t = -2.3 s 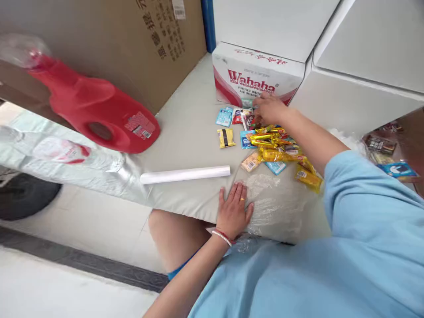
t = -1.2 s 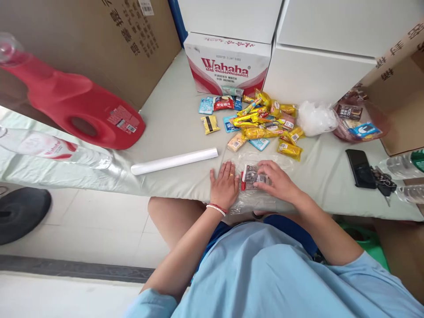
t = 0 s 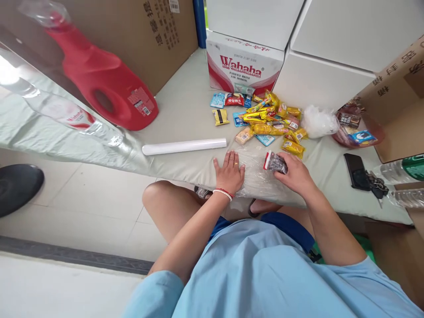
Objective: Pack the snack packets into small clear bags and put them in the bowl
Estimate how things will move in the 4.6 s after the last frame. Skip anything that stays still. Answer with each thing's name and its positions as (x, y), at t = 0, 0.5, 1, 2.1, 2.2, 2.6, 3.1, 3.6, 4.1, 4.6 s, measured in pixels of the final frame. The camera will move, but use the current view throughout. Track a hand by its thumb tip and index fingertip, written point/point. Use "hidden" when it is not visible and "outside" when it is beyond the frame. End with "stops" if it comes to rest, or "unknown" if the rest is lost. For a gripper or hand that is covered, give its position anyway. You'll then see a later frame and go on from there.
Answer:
dark brown snack packet with white and red ends: (276, 163) (253, 171) (258, 172) (258, 172) (258, 172) (258, 172) (255, 172) (254, 172) (266, 174) (258, 171)
left hand: (243, 166)/(238, 153) (241, 165)/(238, 153) (220, 180)/(236, 175) (220, 156)/(219, 151) (231, 162)/(236, 157) (255, 175)/(259, 171) (249, 180)/(256, 178) (236, 162)/(230, 164) (263, 176)/(262, 176) (257, 189)/(263, 175)
right hand: (275, 171)/(273, 155) (254, 180)/(253, 165) (267, 199)/(269, 173) (284, 174)/(285, 176) (285, 173)/(286, 174) (258, 154)/(259, 144) (257, 176)/(248, 169) (255, 183)/(245, 178) (261, 198)/(252, 193) (282, 181)/(281, 181)

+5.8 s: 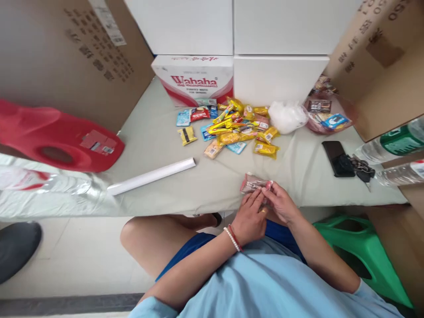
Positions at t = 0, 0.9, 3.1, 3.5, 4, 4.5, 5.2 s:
dark brown snack packet with white and red ends: (254, 185) hidden hidden (316, 109) stops
small clear plastic bag: (254, 185) hidden hidden (316, 109) stops
small clear plastic bag: hidden hidden (239, 186) (232, 192) (236, 185) (217, 191) (231, 199)
left hand: (265, 216)/(269, 209) (212, 187)/(215, 182) (224, 191)/(228, 189) (211, 182)/(213, 183) (217, 186)/(215, 195) (197, 188)/(204, 197) (226, 208)/(216, 184)

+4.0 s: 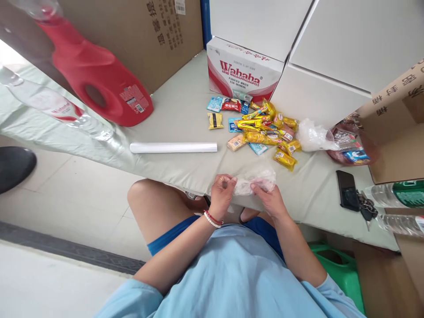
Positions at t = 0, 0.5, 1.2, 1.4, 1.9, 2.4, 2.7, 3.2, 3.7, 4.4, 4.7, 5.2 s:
small clear plastic bag: (253, 183) (237, 183) (248, 193) (249, 207) (252, 197) (250, 185) (257, 186) (250, 165) (255, 177) (256, 178) (252, 183) (257, 185)
left hand: (236, 178)/(230, 185) (221, 173)/(221, 184) (239, 201)/(233, 175) (246, 205)/(243, 185) (235, 183)/(233, 187) (211, 172)/(210, 177) (219, 168)/(219, 167) (232, 147)/(231, 143) (233, 151)/(227, 134) (243, 173)/(245, 166) (247, 179)/(251, 171) (249, 179)/(249, 164)
right hand: (250, 185)/(249, 184) (262, 183)/(260, 184) (262, 202)/(262, 201) (261, 212)/(260, 212) (272, 195)/(271, 192) (285, 189)/(286, 188) (296, 181)/(296, 178) (265, 171)/(263, 173) (241, 201)/(238, 203) (223, 214)/(221, 216) (257, 183)/(253, 179) (283, 201)/(274, 195)

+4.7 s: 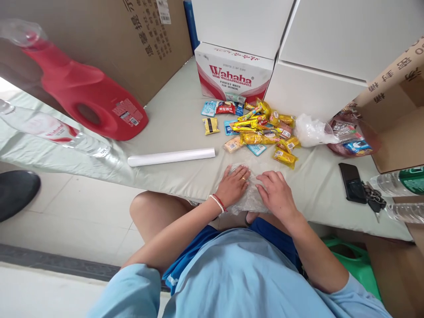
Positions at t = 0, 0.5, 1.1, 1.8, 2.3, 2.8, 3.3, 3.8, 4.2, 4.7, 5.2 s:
red and white snack packet: (226, 108) (226, 108) (226, 108) (226, 108) (223, 106) (231, 110) (248, 175) (250, 179) (244, 177) stops
light blue snack packet: (257, 148) (257, 148) (257, 148) (257, 148) (257, 148) (257, 148) (257, 148) (257, 148) (257, 148) (254, 147) (252, 180)
left hand: (248, 182)/(251, 173) (250, 182)/(249, 166) (238, 177)/(237, 164) (233, 185)/(230, 167) (233, 184)/(230, 166) (233, 184)/(230, 166) (233, 185)/(229, 166) (232, 187)/(229, 166) unknown
right hand: (258, 186)/(254, 182) (287, 200)/(277, 195) (266, 171)/(261, 163) (271, 189)/(263, 188) (229, 113)/(225, 107) (235, 115)/(233, 114) (255, 174)/(250, 164) (252, 190)/(244, 177) (270, 148)/(264, 147) (253, 152)/(258, 144) (256, 173)/(254, 173)

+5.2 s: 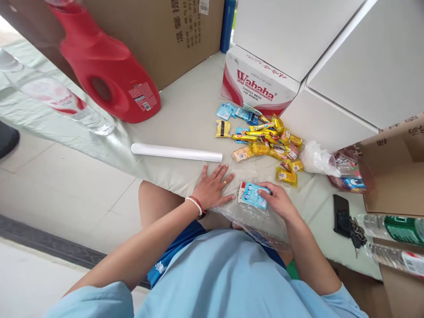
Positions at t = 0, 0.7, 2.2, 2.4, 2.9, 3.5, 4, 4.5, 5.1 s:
small clear plastic bag: (257, 203) (257, 203) (257, 203) (257, 203) (256, 189) (256, 188) (255, 190) (254, 195) (255, 198)
left hand: (235, 196)/(235, 175) (216, 192)/(232, 185) (204, 210)/(226, 196) (213, 211)/(224, 199) (221, 188)/(218, 194) (224, 185)/(228, 180) (253, 196)/(257, 192) (247, 193)/(243, 195) (235, 183)/(229, 179)
right hand: (259, 190)/(257, 188) (263, 248)/(258, 218) (253, 209)/(250, 188) (258, 232)/(258, 203) (279, 208)/(277, 210) (282, 187)/(279, 187) (259, 176)/(258, 174) (253, 203)/(244, 193) (248, 211)/(239, 200)

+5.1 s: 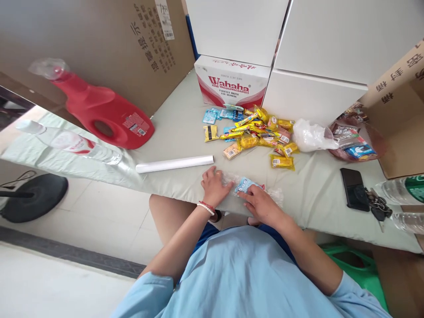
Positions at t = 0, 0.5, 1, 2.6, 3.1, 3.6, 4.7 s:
small clear plastic bag: (252, 189) (259, 190) (259, 193) (275, 190) (397, 138) (364, 135) hidden
red and white snack packet: hidden hidden hidden (275, 190) (398, 136) (364, 134) hidden
light blue snack packet: (246, 186) (253, 185) (248, 187) hidden (395, 141) hidden hidden
left hand: (230, 179)/(224, 177) (251, 189)/(252, 192) (252, 206)/(258, 192) (273, 222)/(285, 211) (228, 191)/(233, 185) (229, 193)/(236, 186) (229, 194)/(235, 188)
right hand: (247, 203)/(237, 194) (249, 205)/(240, 201) (280, 187)/(281, 182) (276, 194)/(275, 193) (407, 140)/(412, 134) (363, 128)/(368, 128) unknown

